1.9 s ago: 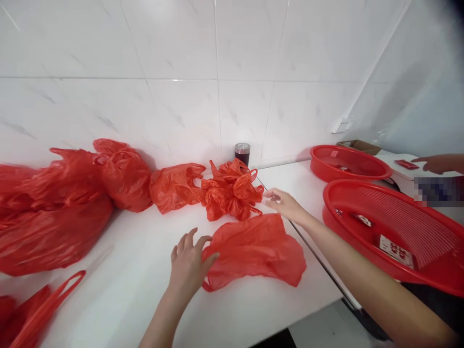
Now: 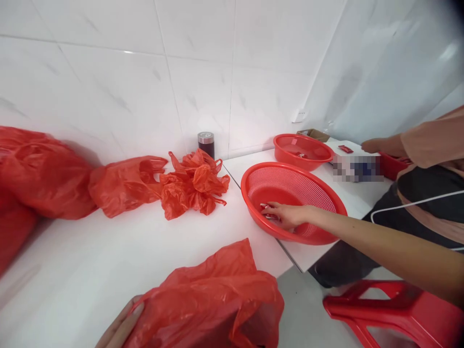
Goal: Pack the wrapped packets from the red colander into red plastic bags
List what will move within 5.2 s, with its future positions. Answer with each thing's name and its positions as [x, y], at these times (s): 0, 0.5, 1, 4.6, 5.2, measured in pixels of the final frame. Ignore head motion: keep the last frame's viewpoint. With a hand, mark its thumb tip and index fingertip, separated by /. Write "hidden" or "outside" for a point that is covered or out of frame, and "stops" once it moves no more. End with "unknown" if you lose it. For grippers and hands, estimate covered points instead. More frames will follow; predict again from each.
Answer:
red plastic bag: hidden [184, 297] [205, 276] outside [108, 327]
bunch of wrapped packets: [274, 216] [285, 207] [189, 282] hidden hidden
large red colander: [292, 201] [295, 218] stops
right hand: [274, 227]/[262, 214] [272, 203]/[271, 200] [180, 302]/[173, 278] [86, 242]/[60, 242] [115, 261]/[102, 274]

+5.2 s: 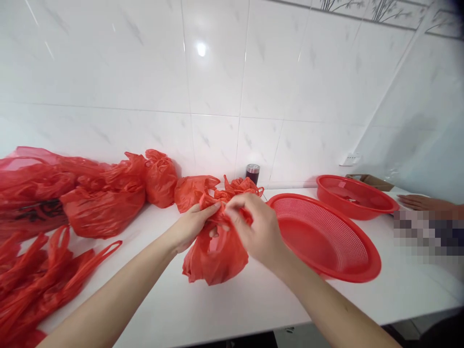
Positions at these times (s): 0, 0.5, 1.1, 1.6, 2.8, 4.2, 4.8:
red plastic bag: [216, 249] [228, 262] [221, 266] [216, 267] [223, 260] [237, 276] [195, 254]
left hand: [224, 205]/[220, 221] [209, 232]/[223, 237] [172, 249]/[192, 244] [201, 247]/[208, 246] [206, 241]/[208, 242] [216, 245]/[219, 245] [174, 248]/[179, 250]
right hand: [230, 215]/[225, 219] [229, 217]/[218, 216] [250, 226]/[250, 236] [235, 244]/[238, 246] [242, 248]/[244, 249] [250, 253]/[258, 250] [255, 251]/[260, 247]

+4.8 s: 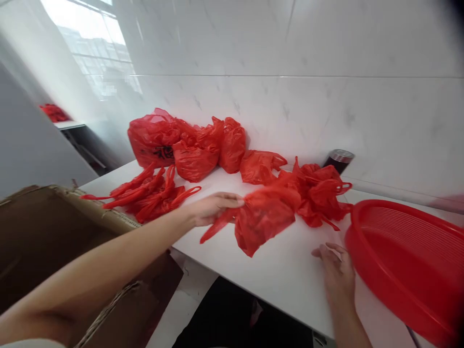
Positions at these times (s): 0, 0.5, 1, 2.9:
red plastic bag: [262, 218] [142, 245] [72, 260] hidden
knotted red plastic bag: [130, 189] [130, 189] [130, 189] [91, 250]
right hand: [322, 248]/[328, 246] [171, 254]/[174, 232] [174, 261]/[167, 236] [174, 255]/[168, 238]

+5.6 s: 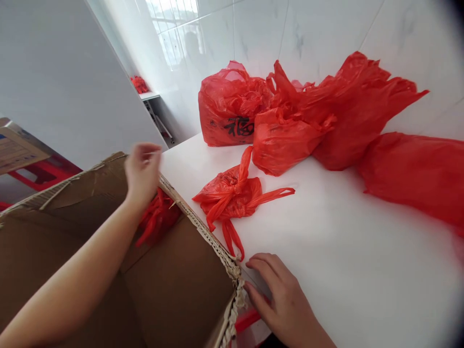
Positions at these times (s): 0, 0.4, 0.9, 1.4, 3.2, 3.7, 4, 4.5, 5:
knotted red plastic bag: [225, 190] [220, 168] [124, 199] [168, 223] hidden hidden hidden hidden hidden
knotted red plastic bag: [241, 201] [241, 201] [241, 201] [241, 201] [174, 243] [171, 225] hidden hidden hidden

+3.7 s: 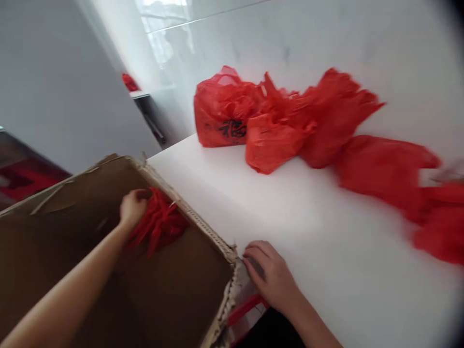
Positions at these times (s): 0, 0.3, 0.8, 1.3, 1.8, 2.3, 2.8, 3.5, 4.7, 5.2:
right hand: [247, 261]/[241, 259] [240, 269]/[240, 262] outside outside unknown

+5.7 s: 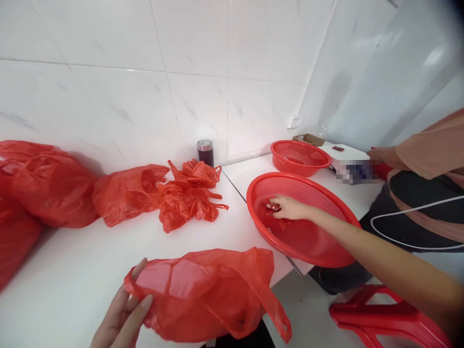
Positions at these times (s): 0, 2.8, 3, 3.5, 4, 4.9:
red plastic bag: [207, 293] [143, 319] [165, 281] [165, 276] [175, 284] [182, 257]
left hand: [148, 291]/[139, 265] [170, 247]/[166, 250] [155, 222]/[162, 237] [154, 254]/[167, 256] [140, 271]/[150, 286] [155, 238]/[161, 243]
right hand: [272, 215]/[270, 212] [127, 234]/[85, 251] [155, 232]/[147, 223] [170, 219]/[157, 213] [186, 236]/[199, 241] [200, 221]/[206, 222]

